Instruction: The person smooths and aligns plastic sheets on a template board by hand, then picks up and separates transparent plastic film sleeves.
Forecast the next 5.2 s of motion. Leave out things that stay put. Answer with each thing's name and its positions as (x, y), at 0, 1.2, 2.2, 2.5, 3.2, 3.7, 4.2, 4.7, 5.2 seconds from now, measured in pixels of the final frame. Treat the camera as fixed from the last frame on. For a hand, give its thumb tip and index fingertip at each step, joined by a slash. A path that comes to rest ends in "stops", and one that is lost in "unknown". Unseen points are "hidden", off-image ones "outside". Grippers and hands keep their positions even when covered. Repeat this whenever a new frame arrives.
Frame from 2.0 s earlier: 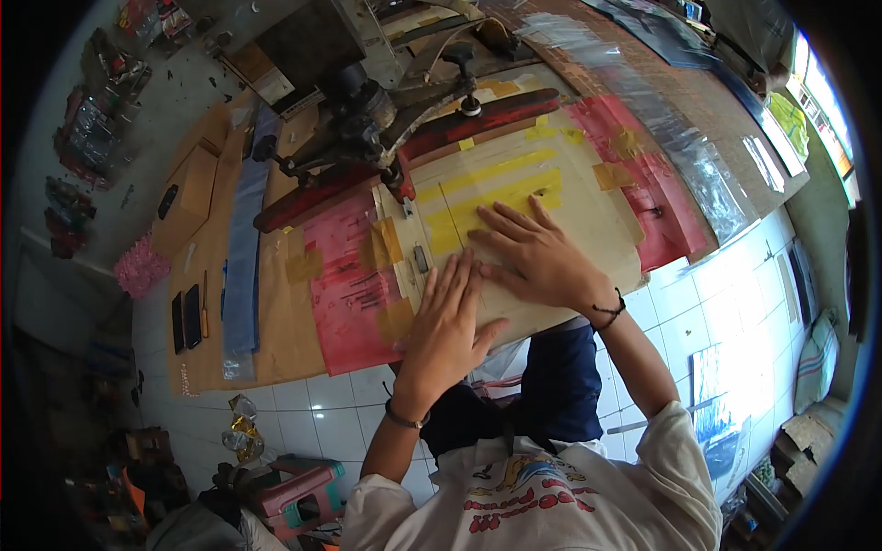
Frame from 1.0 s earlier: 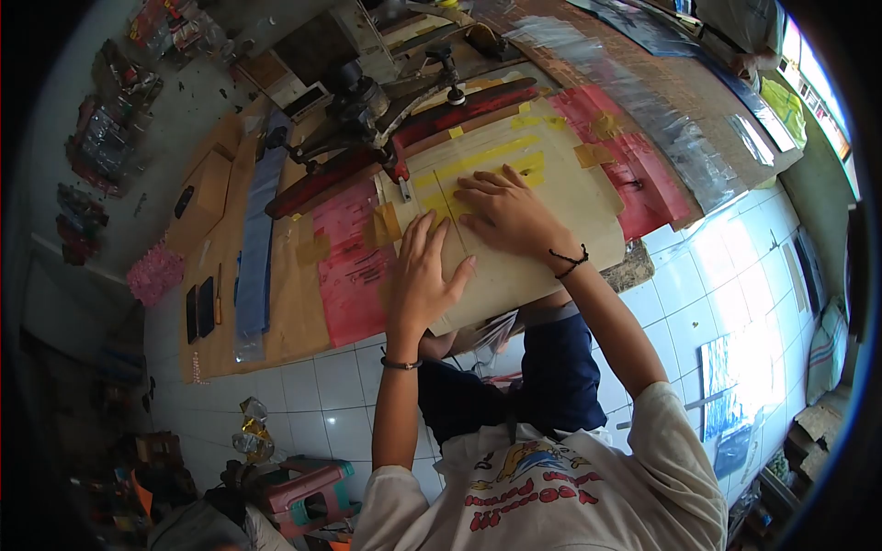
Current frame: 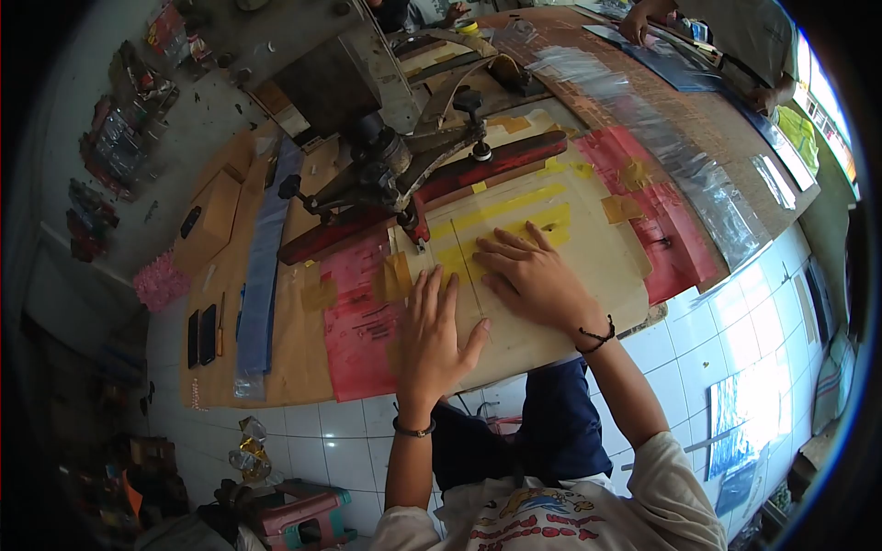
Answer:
right hand: (489, 280)/(481, 256) (491, 277)/(484, 256) (452, 252)/(453, 223) (450, 246)/(450, 215) (484, 270)/(475, 243) (489, 271)/(481, 247) (501, 288)/(492, 265) (502, 292)/(493, 276) (496, 306)/(489, 284)

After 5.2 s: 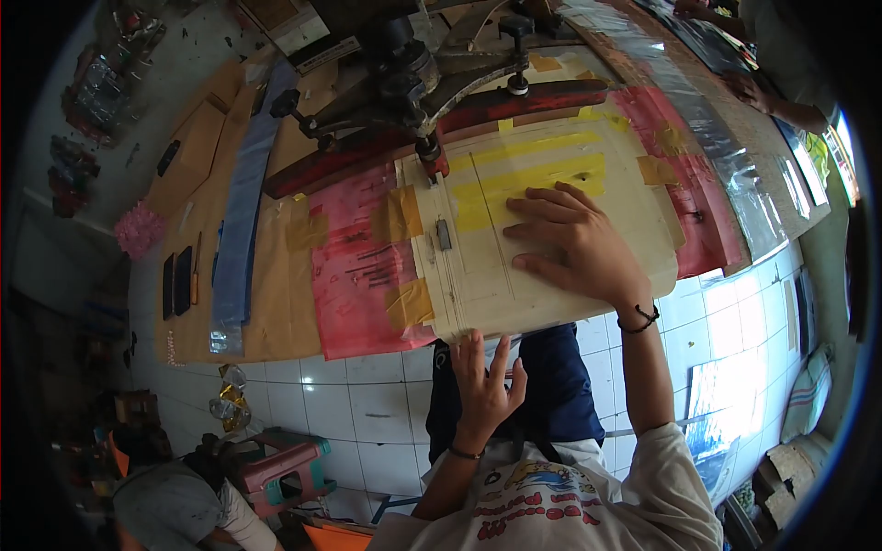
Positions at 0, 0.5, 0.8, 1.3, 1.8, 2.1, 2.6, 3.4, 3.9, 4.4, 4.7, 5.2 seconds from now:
left hand: (517, 363)/(506, 335) (506, 361)/(494, 327) (504, 362)/(493, 328) (502, 360)/(492, 327) (503, 360)/(496, 324) (503, 360)/(500, 331) (488, 342)/(484, 324) (480, 288)/(483, 269) (487, 288)/(484, 271) (489, 290)/(482, 270) (489, 289)/(481, 266) (515, 307)/(504, 286)
right hand: (523, 257)/(516, 230) (519, 262)/(508, 228) (520, 264)/(510, 231) (528, 258)/(518, 241) (577, 269)/(575, 261) (562, 269)/(558, 255) (529, 234)/(525, 210) (531, 234)/(527, 208) (531, 237)/(526, 210) (503, 210)/(498, 171) (500, 212)/(489, 174) (523, 210)/(524, 169)

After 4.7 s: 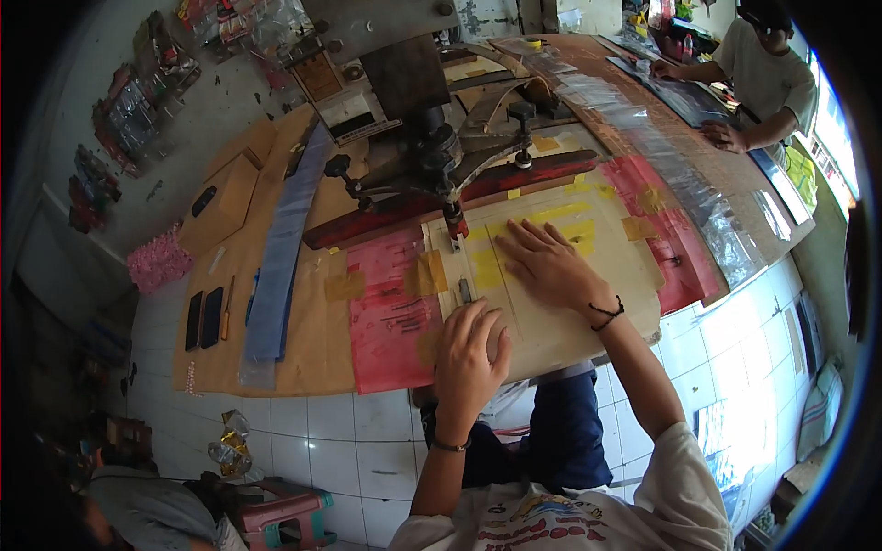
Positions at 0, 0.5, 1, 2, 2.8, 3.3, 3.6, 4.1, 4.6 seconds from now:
transparent plastic film sleeve: (521, 306) (524, 306) (526, 306) (526, 312) (530, 322) (525, 312) stops
left hand: (502, 332)/(496, 313) (524, 346)/(514, 328) (526, 345)/(516, 327) (523, 333)/(507, 306) (524, 326)/(510, 294) (515, 315)/(489, 273) stops
right hand: (509, 272)/(501, 241) (528, 269)/(528, 236) (536, 267)/(526, 240) (557, 346)/(551, 308) (536, 306)/(531, 281) (522, 287)/(516, 262) (527, 287)/(522, 272) stops

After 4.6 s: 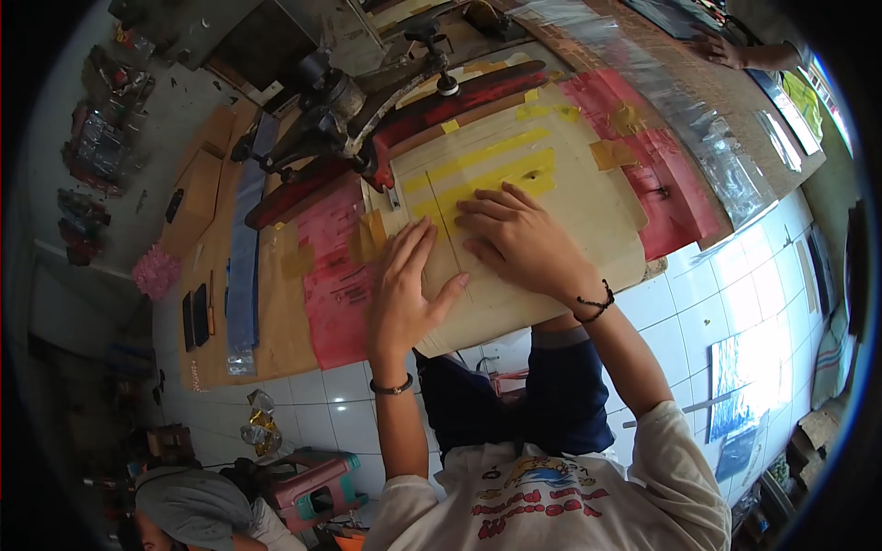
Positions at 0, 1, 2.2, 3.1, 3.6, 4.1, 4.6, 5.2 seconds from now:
left hand: (462, 275)/(431, 227) (462, 286)/(447, 253) (477, 315)/(467, 273) (475, 290)/(445, 234) (475, 249)/(437, 194) (474, 254)/(436, 201) (478, 287)/(441, 233) (468, 271)/(431, 225)
right hand: (471, 244)/(467, 222) (474, 246)/(472, 235) (464, 182)/(460, 160) (465, 230)/(457, 202) (468, 228)/(460, 197) (461, 221)/(458, 187) (487, 260)/(478, 228) (475, 225)/(468, 207)

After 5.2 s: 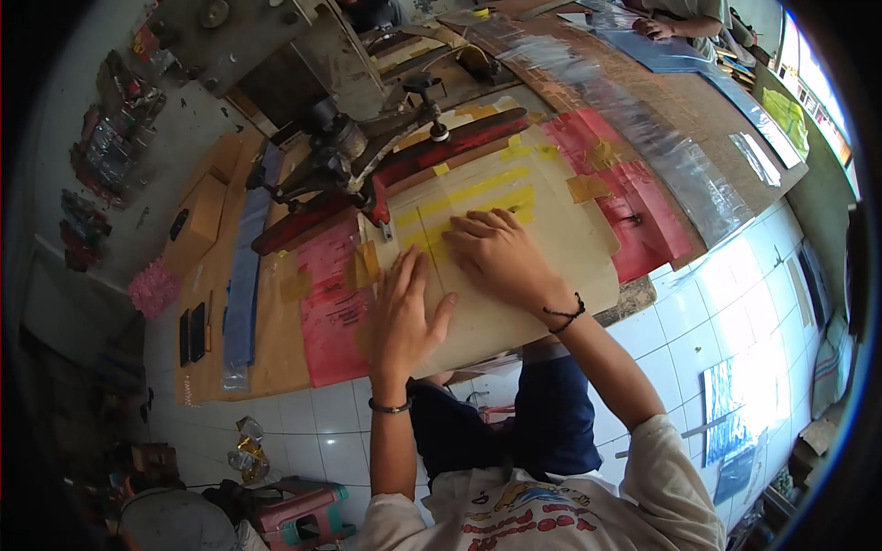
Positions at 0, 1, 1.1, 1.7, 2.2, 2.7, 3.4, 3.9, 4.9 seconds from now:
left hand: (452, 297)/(420, 255) (452, 288)/(421, 254) (452, 288)/(420, 255) (445, 288)/(416, 257) (443, 311)/(414, 269) (440, 314)/(412, 272) (435, 350)/(430, 323) (484, 395)/(479, 364) (489, 390)/(490, 373)
right hand: (459, 255)/(453, 239) (461, 257)/(459, 246) (461, 257)/(459, 247) (460, 258)/(456, 247) (459, 257)/(456, 245) (459, 258)/(455, 246) (460, 258)/(457, 249) (456, 266)/(454, 257) (455, 271)/(455, 263)

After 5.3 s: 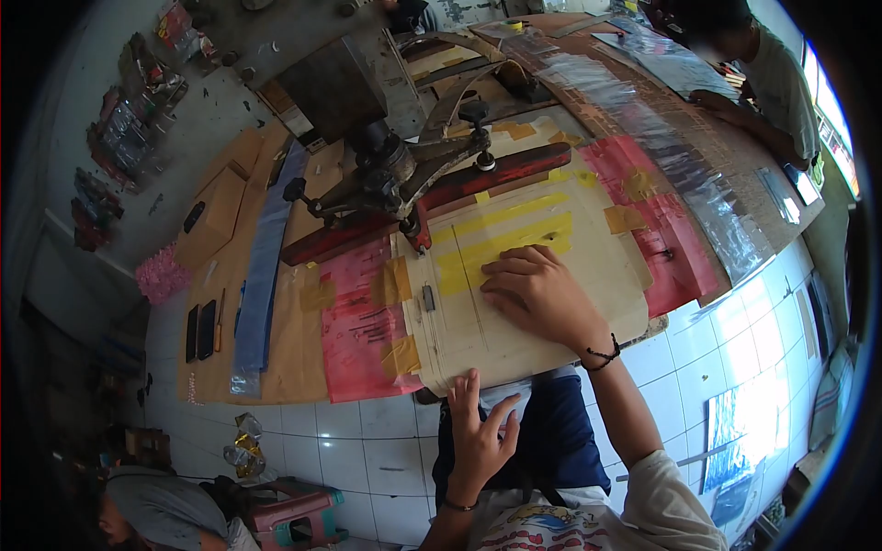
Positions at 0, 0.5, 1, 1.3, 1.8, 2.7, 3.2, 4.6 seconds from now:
left hand: (513, 415)/(516, 398) (513, 414)/(516, 398) (512, 413)/(515, 398) (512, 413)/(516, 398) (512, 413)/(515, 398) (499, 410)/(503, 400) (469, 331)/(450, 301) (481, 336)/(457, 301)
right hand: (492, 298)/(492, 288) (492, 297)/(491, 289) (492, 297)/(491, 288) (492, 296)/(492, 288) (493, 297)/(491, 288) (495, 298)/(493, 288) (494, 298)/(490, 287) (493, 282)/(496, 265)

